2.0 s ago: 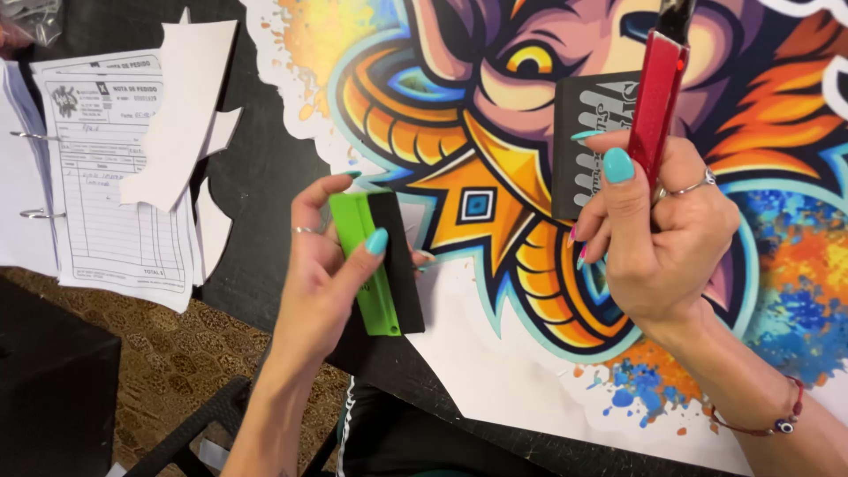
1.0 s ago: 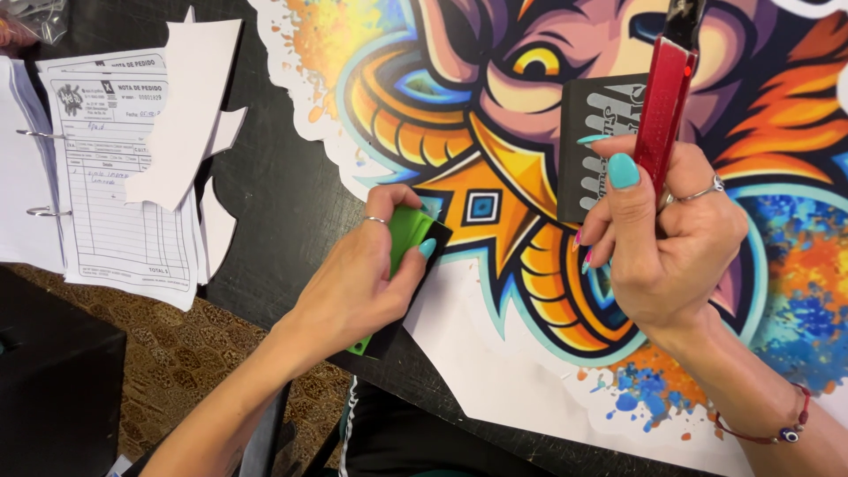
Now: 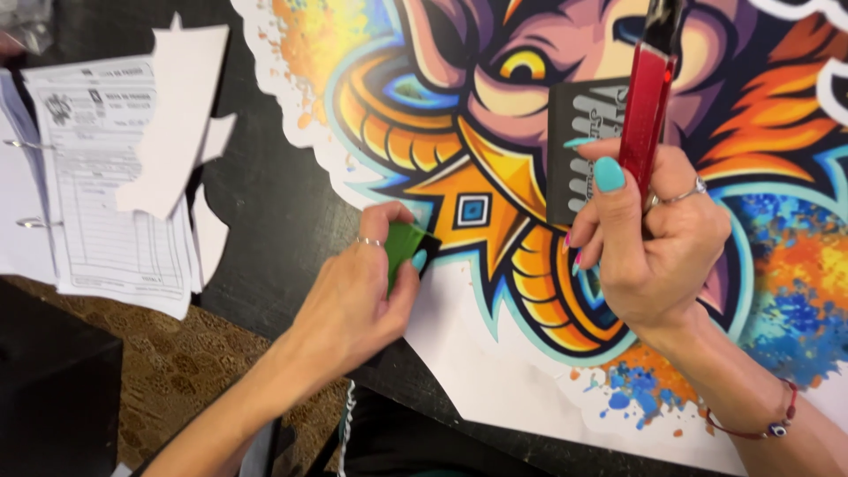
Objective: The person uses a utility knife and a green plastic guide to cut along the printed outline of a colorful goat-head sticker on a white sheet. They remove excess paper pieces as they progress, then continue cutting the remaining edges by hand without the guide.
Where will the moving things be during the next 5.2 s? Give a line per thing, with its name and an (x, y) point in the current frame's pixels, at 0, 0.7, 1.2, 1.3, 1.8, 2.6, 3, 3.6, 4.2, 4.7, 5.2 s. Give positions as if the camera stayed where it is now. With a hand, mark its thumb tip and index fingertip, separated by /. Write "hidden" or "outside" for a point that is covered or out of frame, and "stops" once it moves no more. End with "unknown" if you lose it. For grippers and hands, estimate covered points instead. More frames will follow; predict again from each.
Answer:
green squeegee with black felt edge: (399, 276) (377, 308) (367, 309) (365, 308) (360, 305) (363, 298) (365, 298) (383, 294) (406, 290) (410, 288) (403, 284)
red utility knife: (647, 113) (674, 112) (620, 188) (596, 257) (578, 197) (548, 188) (544, 203) (578, 186) (594, 187) stops
left hand: (406, 268)/(407, 223) (389, 274)/(378, 237) (368, 277)/(340, 244) (367, 278)/(339, 244) (365, 276)/(337, 244) (368, 270)/(340, 239) (370, 270)/(339, 239) (387, 264)/(364, 226) (410, 248)/(396, 223) (416, 243)/(402, 218) (409, 243)/(401, 215)
right hand: (617, 163)/(586, 245) (638, 163)/(596, 200) (551, 334)/(635, 126) (503, 339)/(583, 200) (555, 193)/(545, 210) (472, 200)/(501, 183) (468, 208)/(496, 193) (508, 182)/(538, 170) stops

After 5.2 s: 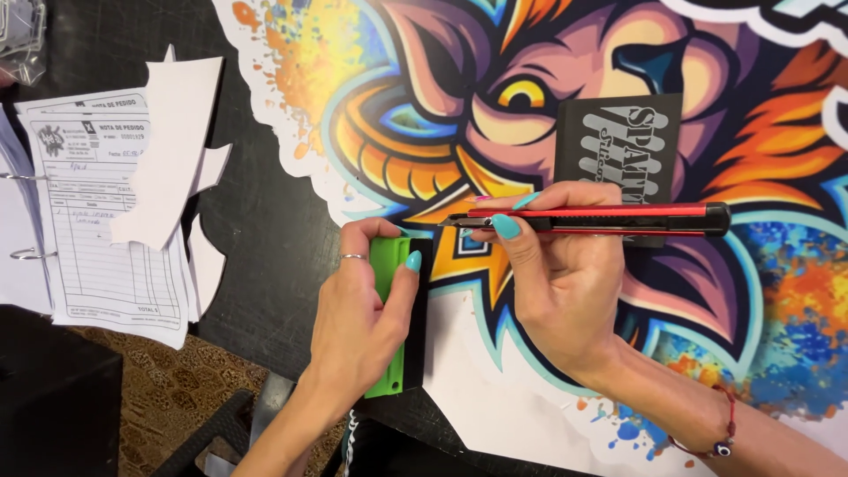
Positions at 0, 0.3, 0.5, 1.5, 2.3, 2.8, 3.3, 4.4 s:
green squeegee with black felt edge: (398, 315) (396, 313) (396, 309) (396, 305) (417, 288) (435, 260) (438, 212) (387, 134)
red utility knife: (587, 220) (590, 220) (612, 212) (614, 212) (634, 211) (641, 208) (675, 206) outside
black silicone spatula card with grey lettering: (615, 167) (615, 167) (615, 167) (615, 167) (615, 167) (623, 145) (620, 129) outside
left hand: (403, 273)/(394, 243) (406, 266)/(398, 239) (394, 260)/(378, 231) (395, 254)/(383, 229) (413, 237)/(400, 212) (436, 204)/(420, 177) (440, 154)/(430, 119) (399, 79)/(387, 36)
right hand: (507, 218)/(538, 206) (513, 216)/(542, 207) (530, 205)/(562, 193) (535, 201)/(569, 197) (557, 201)/(586, 195) (572, 196)/(596, 188) (606, 185)/(630, 182) outside

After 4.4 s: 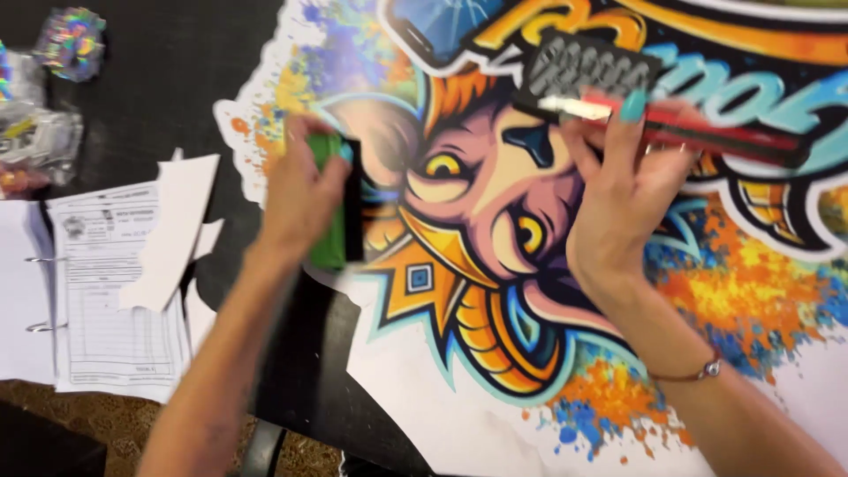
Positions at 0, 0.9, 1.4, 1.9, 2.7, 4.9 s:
green squeegee with black felt edge: (334, 201) (395, 258) (462, 292) (427, 264) (462, 247) (387, 390)
left hand: (339, 163)/(329, 135) (431, 238)/(438, 205) (461, 302)/(487, 276) (437, 273)/(455, 247) (459, 254)/(479, 231) (372, 338)/(365, 326)

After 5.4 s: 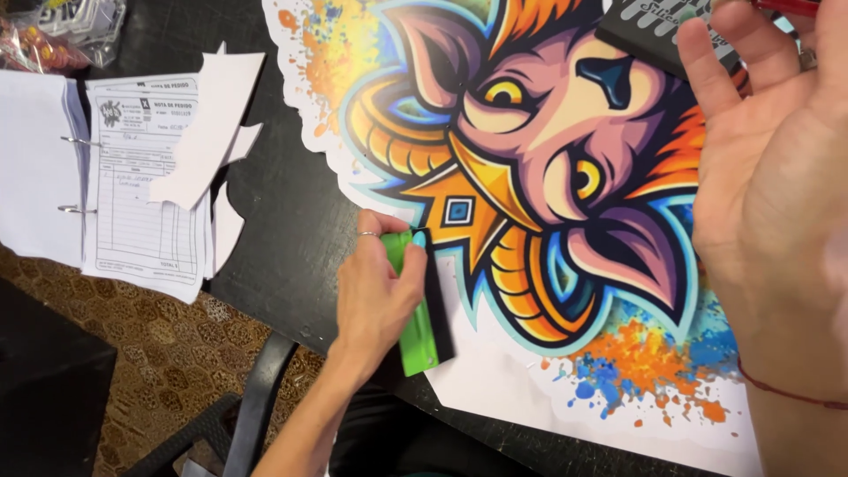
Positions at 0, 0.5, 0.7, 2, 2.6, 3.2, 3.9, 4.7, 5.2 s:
green squeegee with black felt edge: (416, 302) (419, 304) (415, 302) (404, 300) (374, 344) (370, 327) (360, 326) (394, 305) (360, 292)
red utility knife: (788, 5) (769, 4) (777, 2) (790, 9) (634, 57) (507, 133) (514, 121) (528, 116) (522, 120)
left hand: (412, 248)/(403, 239) (412, 250)/(403, 239) (410, 249)/(403, 237) (408, 248)/(401, 236) (380, 297)/(376, 287) (398, 289)/(400, 230) (376, 292)/(373, 263) (403, 252)/(394, 249) (355, 239)/(346, 229)
right hand: outside outside outside outside (637, 50)/(611, 53) (493, 131)/(485, 136) (504, 119)/(494, 120) (514, 117)/(510, 116) (508, 120)/(501, 122)

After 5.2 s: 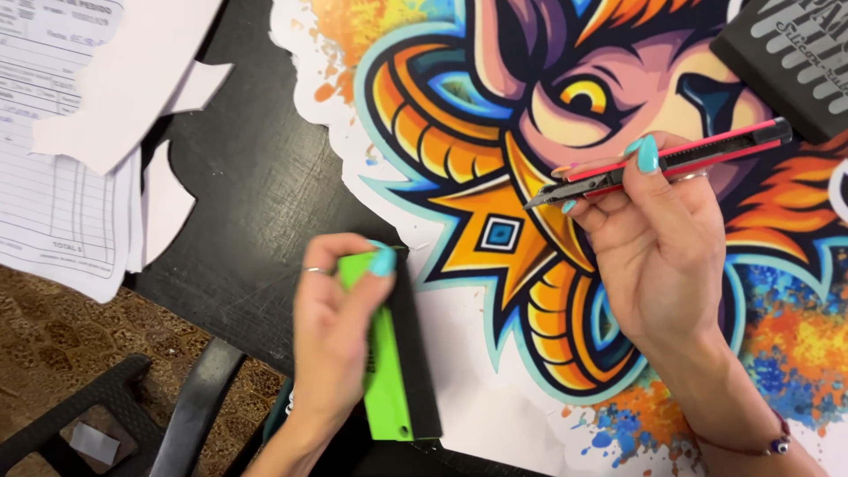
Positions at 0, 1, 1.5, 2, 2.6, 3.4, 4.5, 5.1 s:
green squeegee with black felt edge: (391, 344) (387, 359) (387, 361) (417, 356) (413, 355) (421, 346) (534, 226) (339, 66)
red utility knife: (660, 163) (610, 250) (608, 258) (663, 232) (670, 233) (684, 205) (736, 178) (748, 182)
left hand: (387, 270)/(371, 252) (393, 291)/(372, 285) (392, 289)/(372, 288) (437, 294)/(418, 283) (445, 287)/(422, 278) (441, 283)/(422, 278) (580, 166)/(571, 136) outside
right hand: (637, 157)/(625, 157) (528, 257)/(555, 246) (520, 259)/(550, 250) (597, 228)/(617, 226) (599, 230)/(619, 228) (656, 194)/(656, 194) (719, 163)/(723, 168) (733, 154)/(723, 151)

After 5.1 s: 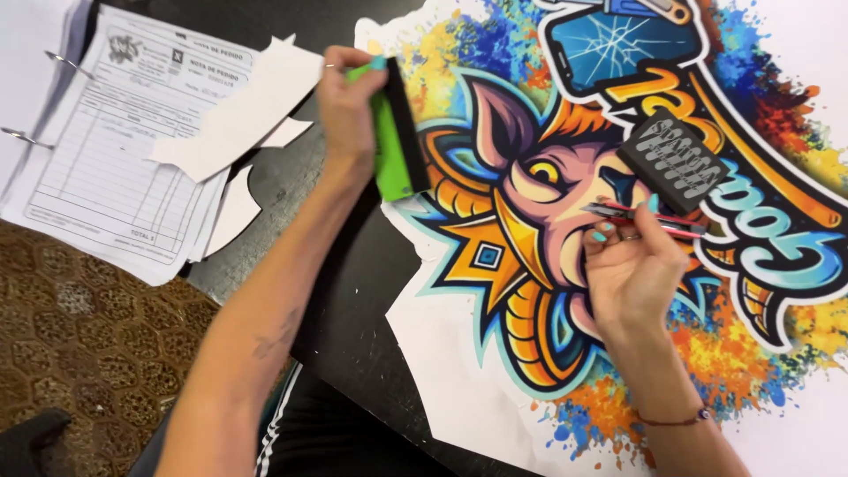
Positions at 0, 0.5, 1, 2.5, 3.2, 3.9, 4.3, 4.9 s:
green squeegee with black felt edge: (395, 130) (350, 178) hidden (337, 261) stops
red utility knife: (649, 220) (551, 129) (556, 121) outside (658, 159) (659, 162) stops
black silicone spatula card with grey lettering: (672, 162) (672, 162) (672, 162) (625, 122) (376, 168) (440, 220) (478, 254) (475, 270)
left hand: (382, 74)/(367, 65) (377, 134)/(376, 125) (399, 182)/(423, 152) (603, 137)/(613, 107) (402, 174)/(373, 156) (460, 232)/(437, 208) (482, 268)/(481, 236) (467, 271)/(475, 260)
right hand: (640, 204)/(634, 201) (527, 129)/(524, 133) (529, 118)/(526, 119) outside (643, 154)/(638, 151) (635, 156)/(630, 156) (640, 157)/(634, 157) (642, 158)/(634, 159)

